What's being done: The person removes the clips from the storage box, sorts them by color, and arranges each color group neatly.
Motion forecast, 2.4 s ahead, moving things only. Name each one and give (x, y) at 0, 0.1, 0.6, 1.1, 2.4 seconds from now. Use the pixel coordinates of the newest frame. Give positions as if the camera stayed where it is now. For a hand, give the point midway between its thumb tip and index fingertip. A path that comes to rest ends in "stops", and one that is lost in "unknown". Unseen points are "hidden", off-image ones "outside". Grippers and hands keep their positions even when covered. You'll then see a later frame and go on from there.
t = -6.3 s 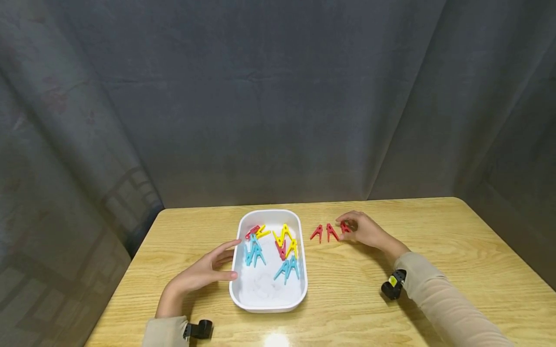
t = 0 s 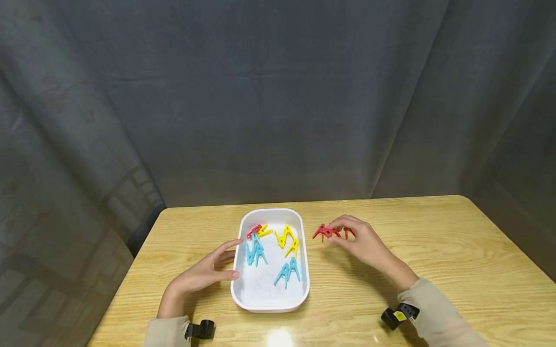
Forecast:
red plastic clip: hidden (336, 228) (360, 220) (361, 223) (362, 229)

